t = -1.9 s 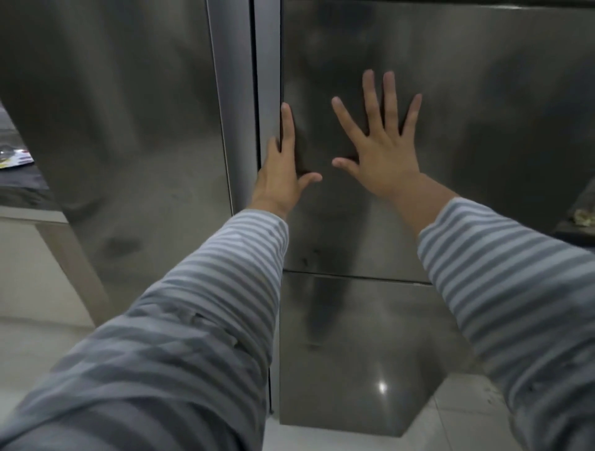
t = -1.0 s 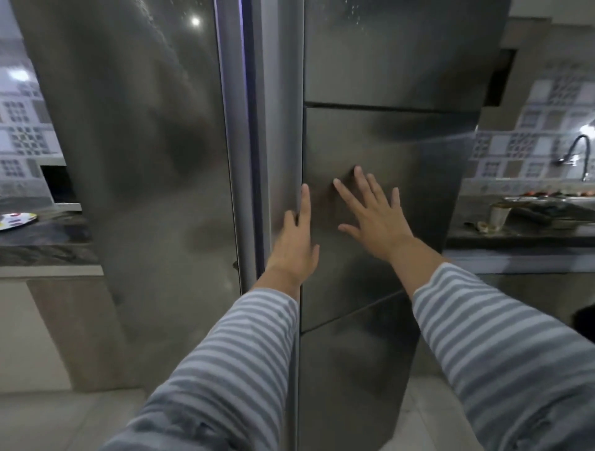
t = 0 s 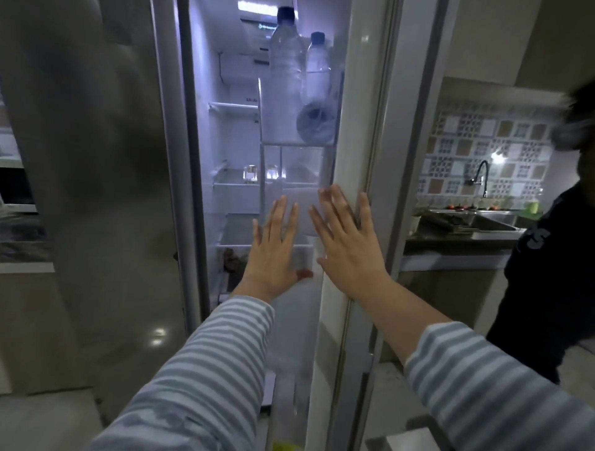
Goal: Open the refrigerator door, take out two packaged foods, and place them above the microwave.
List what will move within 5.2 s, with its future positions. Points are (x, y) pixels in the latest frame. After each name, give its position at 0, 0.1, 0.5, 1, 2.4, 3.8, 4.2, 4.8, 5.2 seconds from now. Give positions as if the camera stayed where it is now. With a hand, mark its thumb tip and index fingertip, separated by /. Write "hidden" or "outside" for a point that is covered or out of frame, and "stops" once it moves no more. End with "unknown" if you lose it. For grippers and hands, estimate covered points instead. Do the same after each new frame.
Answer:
steel refrigerator door: (349, 219) (362, 226) (384, 232) (383, 234) (386, 221) (386, 221) (386, 221) (386, 221) hidden
clear plastic sandwich package: (250, 173) (250, 173) (250, 173) (250, 173) (250, 173) (249, 166) (244, 187) (167, 269) outside
clear plastic sandwich package: (273, 173) (273, 173) (273, 173) (273, 173) (273, 173) (269, 164) (267, 188) (202, 256) (50, 274)
left hand: (317, 271)/(293, 203) (334, 279)/(318, 209) (394, 289)/(389, 222) (350, 265)/(358, 219) (243, 225)/(238, 210) (254, 172)/(244, 156) (253, 193)/(238, 173) (181, 274)/(156, 252) (15, 299)/outside
right hand: (313, 253)/(313, 200) (334, 260)/(338, 202) (409, 274)/(413, 212) (404, 263)/(385, 217) (264, 229)/(266, 218) (265, 168)/(273, 155) (261, 191)/(271, 176) (193, 265)/(202, 242) (38, 286)/(55, 255)

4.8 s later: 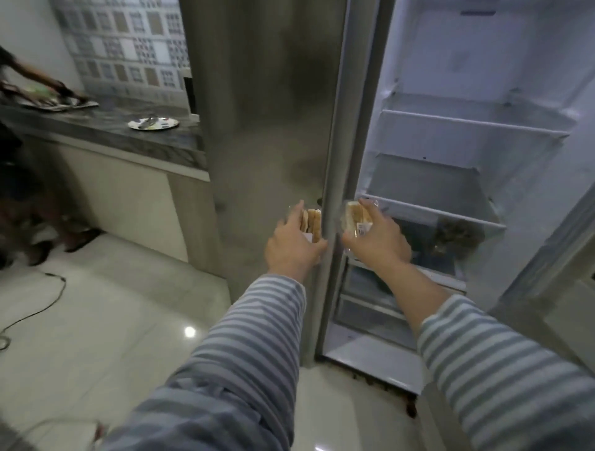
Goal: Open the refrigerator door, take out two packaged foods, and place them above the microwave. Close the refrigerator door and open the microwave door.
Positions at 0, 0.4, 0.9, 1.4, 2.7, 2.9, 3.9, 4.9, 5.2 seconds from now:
clear plastic sandwich package: (310, 226) (151, 208) (91, 174) (115, 129) (203, 52) (214, 56) (220, 63) (220, 63) hidden
clear plastic sandwich package: (358, 220) (201, 201) (133, 167) (149, 127) (222, 52) (229, 56) (235, 65) (235, 65) hidden
left hand: (325, 238)/(301, 199) (164, 218)/(139, 181) (103, 181)/(76, 151) (125, 133)/(105, 112) (205, 55)/(198, 39) (215, 58)/(209, 44) (203, 66)/(202, 60) (143, 162)/(154, 164) (137, 181)/(151, 184)
right hand: (342, 228)/(360, 197) (182, 210)/(201, 177) (116, 175)/(132, 148) (138, 134)/(147, 113) (214, 55)/(223, 41) (221, 57)/(231, 44) (211, 72)/(224, 69) (148, 170)/(159, 171) (138, 191)/(151, 193)

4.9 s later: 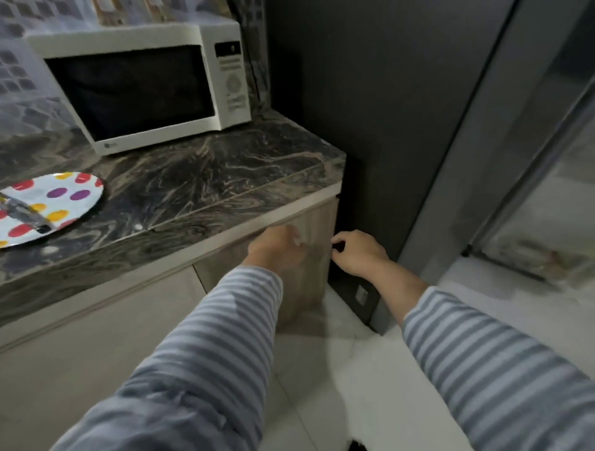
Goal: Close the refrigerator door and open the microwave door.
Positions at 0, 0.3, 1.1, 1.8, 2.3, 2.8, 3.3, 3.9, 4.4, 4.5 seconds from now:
steel refrigerator door: (549, 195) (549, 195) (549, 195) (549, 195) (549, 195) outside outside outside outside outside
left hand: (305, 245)/(299, 238) (398, 263)/(390, 253) outside outside outside outside outside outside outside outside
right hand: (331, 248)/(328, 239) (416, 272)/(413, 261) outside outside outside outside outside outside outside outside

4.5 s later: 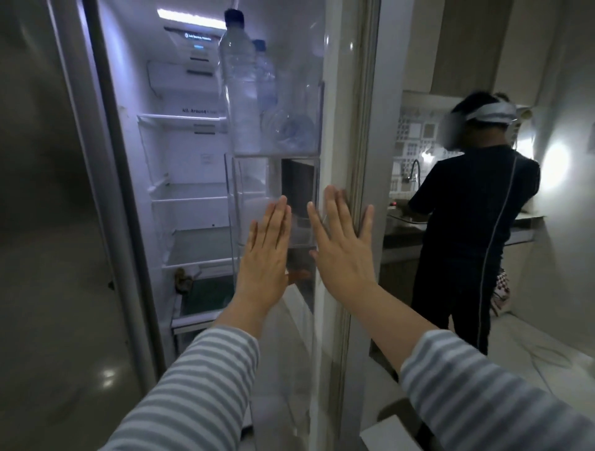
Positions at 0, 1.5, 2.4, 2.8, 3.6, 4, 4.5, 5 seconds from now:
steel refrigerator door: (316, 219) (240, 209) (254, 213) (195, 329) (195, 329) (195, 329) hidden hidden
left hand: (309, 276)/(283, 207) (193, 238)/(177, 194) (172, 226)/(160, 193) (155, 255)/(146, 234) outside outside outside outside
right hand: (311, 248)/(313, 198) (197, 234)/(202, 202) (180, 217)/(176, 189) (172, 251)/(170, 241) (15, 440)/(6, 450) outside outside outside

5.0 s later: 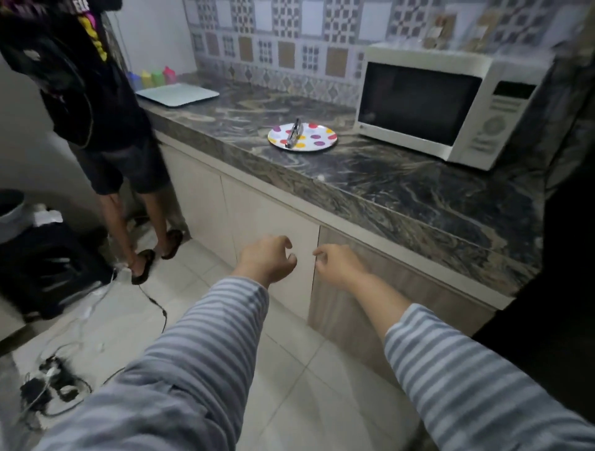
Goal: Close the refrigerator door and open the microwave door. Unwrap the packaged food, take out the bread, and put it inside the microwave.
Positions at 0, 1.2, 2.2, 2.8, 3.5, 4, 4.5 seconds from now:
white microwave door with dark window: (416, 102) (416, 102) (402, 105) (405, 114) (398, 131) (365, 156) (309, 118)
left hand: (293, 253)/(289, 245) (464, 97)/(470, 62) (477, 113)/(484, 64) (448, 57)/(449, 42) (414, 51)/(418, 54) (413, 17)/(413, 26) (444, 21)/(443, 0)
right hand: (318, 261)/(311, 254) (490, 90)/(499, 73) (499, 102)/(515, 53) (487, 53)/(499, 38) (438, 40)/(439, 62) (438, 31)/(437, 52) (463, 25)/(483, 6)

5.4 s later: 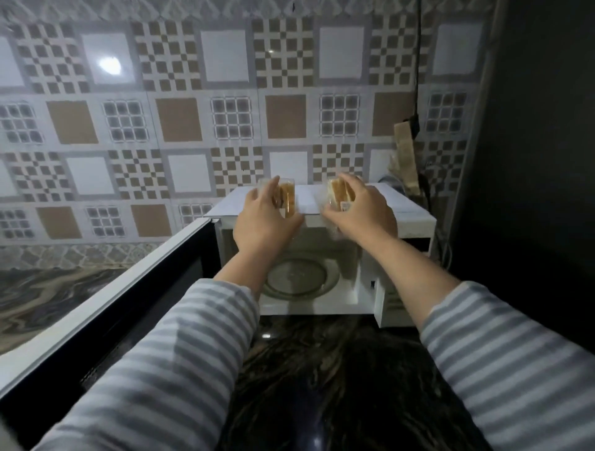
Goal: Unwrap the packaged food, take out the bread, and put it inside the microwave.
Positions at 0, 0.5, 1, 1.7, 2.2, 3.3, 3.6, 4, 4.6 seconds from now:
clear plastic sandwich package: (284, 198) (291, 320) (300, 388) (296, 399) (296, 402) (289, 390) (291, 383) (288, 390) (288, 402)
clear plastic sandwich package: (339, 194) (351, 335) (378, 410) (362, 433) stops
triangular bread sandwich: hidden hidden hidden hidden hidden (294, 395) (295, 391) (323, 415) (340, 305)
left hand: (299, 210)/(275, 172) (306, 336)/(282, 289) (319, 413)/(294, 361) outside/(272, 378) outside/(274, 381) (284, 344)/(293, 323) (283, 342)/(289, 322) (281, 352)/(289, 327) (253, 381)/(263, 335)
right hand: (325, 204)/(341, 170) (335, 327)/(351, 283) (354, 402)/(368, 357) outside/(293, 444) (304, 440)/(296, 444) (278, 373)/(307, 349) (281, 375)/(297, 352) (314, 398)/(327, 365) (329, 294)/(342, 271)

